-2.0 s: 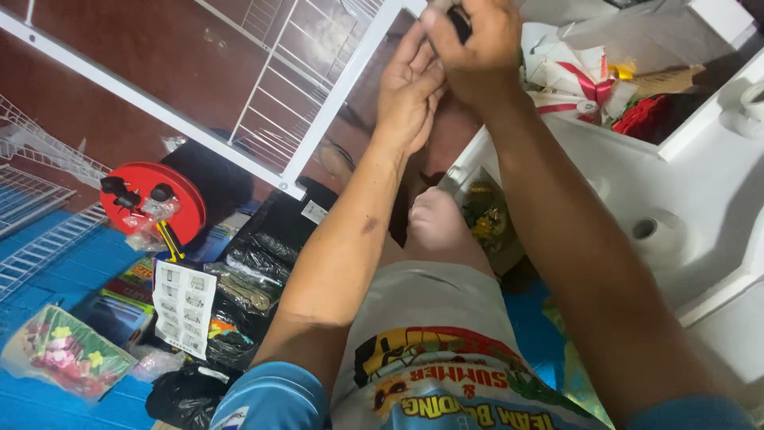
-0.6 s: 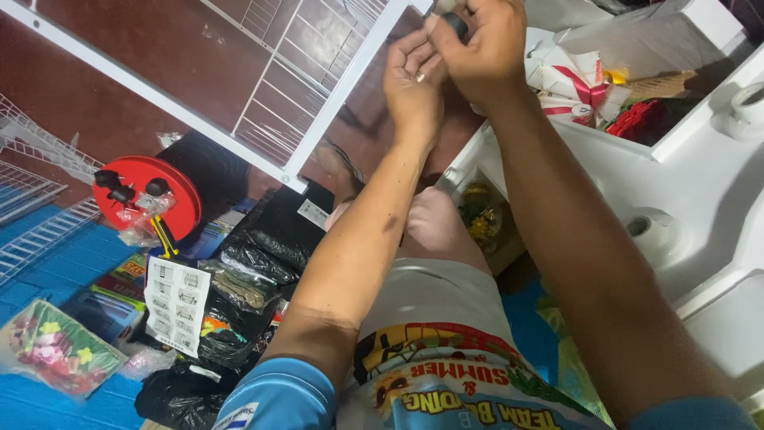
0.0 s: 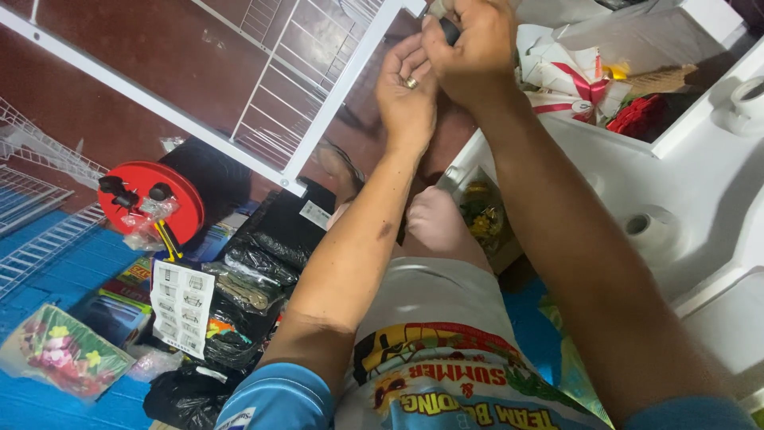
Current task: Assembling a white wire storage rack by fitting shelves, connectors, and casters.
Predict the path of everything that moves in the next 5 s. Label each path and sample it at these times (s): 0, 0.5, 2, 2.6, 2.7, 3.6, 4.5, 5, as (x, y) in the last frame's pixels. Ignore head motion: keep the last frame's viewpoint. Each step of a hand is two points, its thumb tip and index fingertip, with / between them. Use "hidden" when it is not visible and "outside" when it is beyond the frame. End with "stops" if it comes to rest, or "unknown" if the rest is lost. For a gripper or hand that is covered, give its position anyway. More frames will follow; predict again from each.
black caster wheel: (448, 30) (445, 32) (442, 31) (442, 33) (442, 33) (444, 33) (450, 34) (460, 19)
white wire rack frame: (245, 72) (245, 72) (245, 72) (245, 72) (245, 72) (245, 72) (254, 69) (222, 56)
left hand: (441, 63)/(423, 37) (443, 62)/(423, 35) (430, 72)/(428, 34) (434, 76)/(425, 31) (436, 79)/(427, 31) (408, 60)/(425, 25) (406, 39)/(409, 7) (426, 34)/(440, 6)
right hand: (434, 28)/(442, 23) (430, 28)/(444, 19) (428, 23)/(432, 12) (426, 25)/(432, 17) (426, 26)/(438, 18) (429, 32)/(443, 15) (432, 25)/(448, 8) (476, 20)/(479, 6)

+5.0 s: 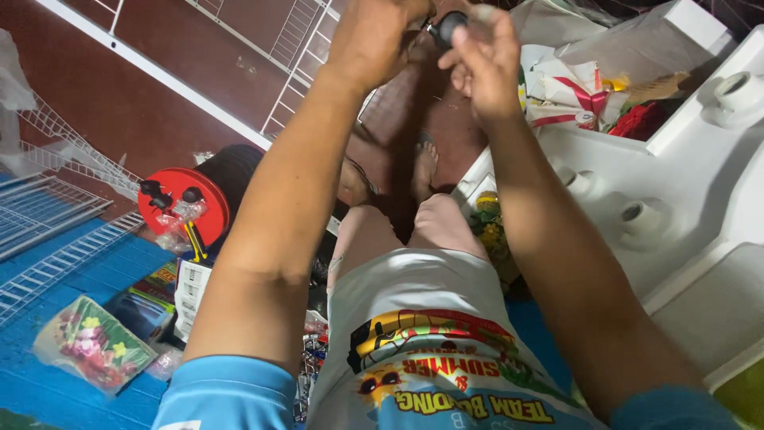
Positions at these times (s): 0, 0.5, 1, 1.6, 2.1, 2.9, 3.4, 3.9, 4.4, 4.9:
black caster wheel: (450, 29) (445, 45) (452, 46) (445, 58) (447, 53) (445, 57) (446, 55) (457, 51) (444, 69) (443, 67)
white wire rack frame: (233, 60) (230, 51) (227, 46) (222, 44) (223, 35) (217, 34) (213, 37) (219, 37) (211, 41) (209, 39)
left hand: (418, 40)/(429, 15) (410, 32)/(421, 8) (429, 48)/(450, 23) (431, 51)/(441, 32) (424, 45)/(444, 24) (423, 49)/(437, 36) (418, 52)/(421, 36) (409, 72)/(433, 10) (403, 73)/(434, 8) (431, 57)/(442, 38)
right hand: (464, 28)/(468, 17) (464, 70)/(464, 48) (448, 65)/(471, 26) (447, 58)/(459, 30) (455, 48)/(456, 35) (450, 52)/(455, 35) (444, 48)/(455, 30) (439, 49)/(454, 39) (442, 42)/(445, 49) (452, 40)/(447, 45)

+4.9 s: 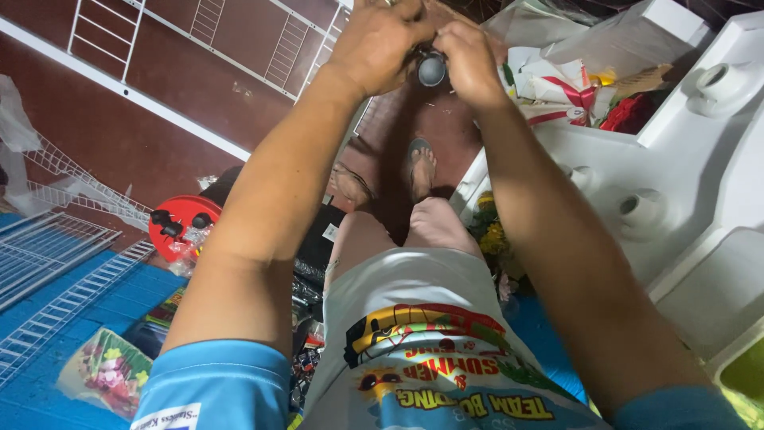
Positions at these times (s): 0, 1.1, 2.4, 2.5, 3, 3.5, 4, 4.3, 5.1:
white wire rack frame: (205, 60) (208, 40) (196, 30) (199, 26) (202, 31) (199, 32) (202, 33) (200, 29) (190, 28)
left hand: (417, 59)/(426, 40) (402, 56)/(422, 39) (411, 67)/(421, 48) (414, 70)/(428, 45) (409, 66)/(423, 51) (406, 66)/(416, 64) (412, 75)/(426, 60) (412, 75)/(424, 55) (402, 68)/(418, 30)
right hand: (437, 42)/(434, 48) (432, 53)/(442, 33) (433, 79)/(452, 53) (432, 74)/(445, 59) (422, 79)/(438, 58) (422, 79)/(441, 53) (438, 60)/(440, 53) (440, 64)/(437, 61) (417, 63)/(426, 54)

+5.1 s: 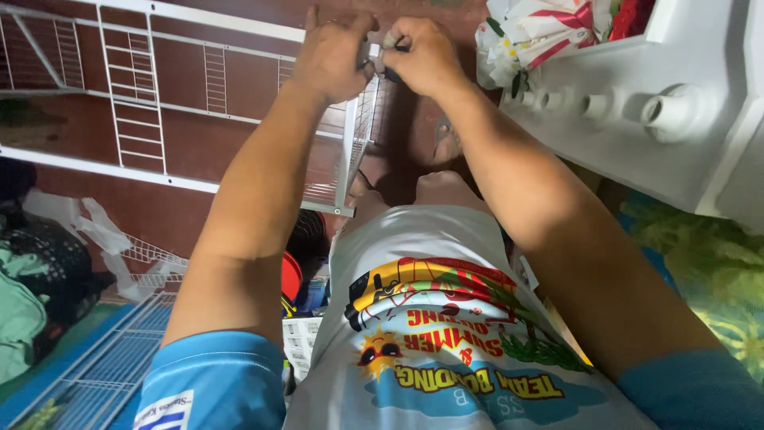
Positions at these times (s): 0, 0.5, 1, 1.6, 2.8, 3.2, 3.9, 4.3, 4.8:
black caster wheel: (395, 69) (401, 72) (336, 188) (270, 305) (334, 367) (345, 321) (583, 182) (580, 173) (576, 171)
white wire rack frame: (179, 105) (175, 115) (244, 142) (425, 128) (425, 128) (425, 128) (425, 128) (425, 128) (426, 108)
left hand: (372, 68)/(373, 27) (377, 64)/(375, 49) (326, 64)/(318, 62) (294, 309)/(313, 300) (339, 393)/(339, 393) (347, 321)/(343, 310) (538, 197)/(536, 201) (560, 178)/(546, 176) (552, 172)/(556, 158)
right hand: (386, 57)/(391, 45) (391, 57)/(392, 50) (353, 48)/(363, 54) (275, 322)/(267, 315) (346, 368)/(328, 368) (349, 338)/(332, 314) (569, 184)/(570, 175) (567, 173)/(574, 162) (563, 171)/(571, 159)

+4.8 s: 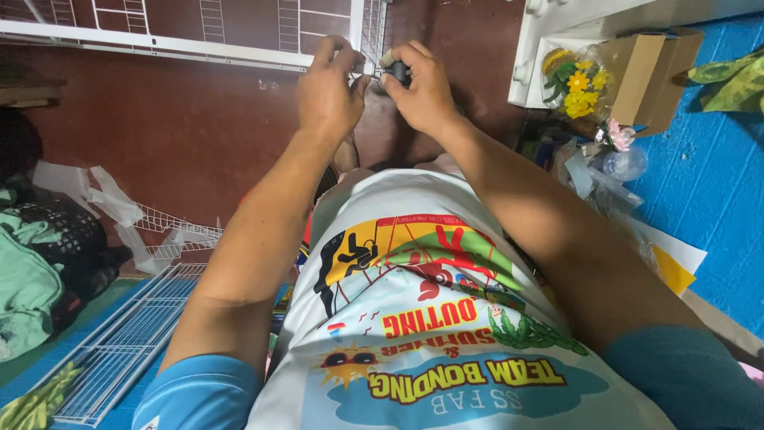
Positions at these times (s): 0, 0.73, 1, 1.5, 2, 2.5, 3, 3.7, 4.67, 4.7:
black caster wheel: (398, 74) (391, 83) (392, 82) (393, 78) (393, 74) (390, 75) (390, 72) (393, 66) (392, 55) (392, 55)
white wire rack frame: (191, 30) (184, 31) (186, 30) (181, 32) (182, 32) (178, 35) (175, 31) stops
left hand: (365, 79)/(359, 62) (370, 80)/(375, 62) (371, 77)/(380, 56) (375, 80)/(379, 62) (373, 81)/(376, 62) stops
right hand: (384, 76)/(387, 61) (382, 63)/(379, 63) (383, 58)/(386, 52) (393, 75)/(392, 57) (394, 70)/(394, 53) (394, 65)/(392, 53) (395, 62)/(393, 53) (388, 74)/(392, 45) (389, 73)/(393, 39) (390, 71)/(394, 38)

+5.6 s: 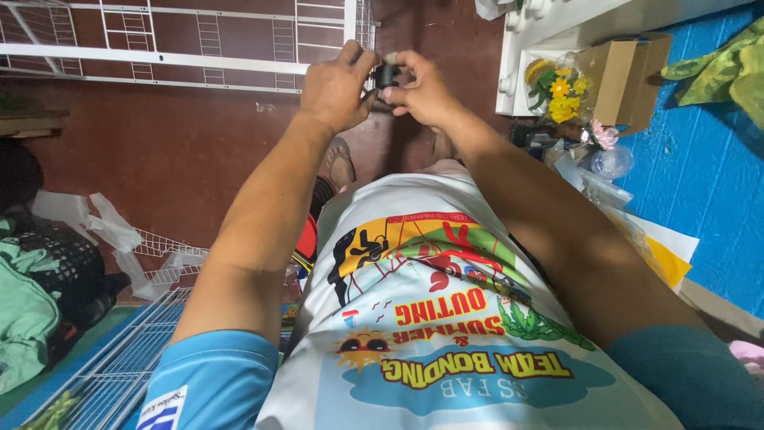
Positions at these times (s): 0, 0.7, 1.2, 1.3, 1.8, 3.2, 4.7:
white wire rack frame: (185, 43) (185, 46) (188, 42) (187, 42) (184, 41) (186, 40) outside
right hand: (386, 93)/(388, 56) (400, 69)/(394, 63) (387, 100)/(390, 63) (386, 102)/(389, 62) (389, 89)/(390, 58) (393, 68)/(398, 54) (399, 69)/(395, 58)

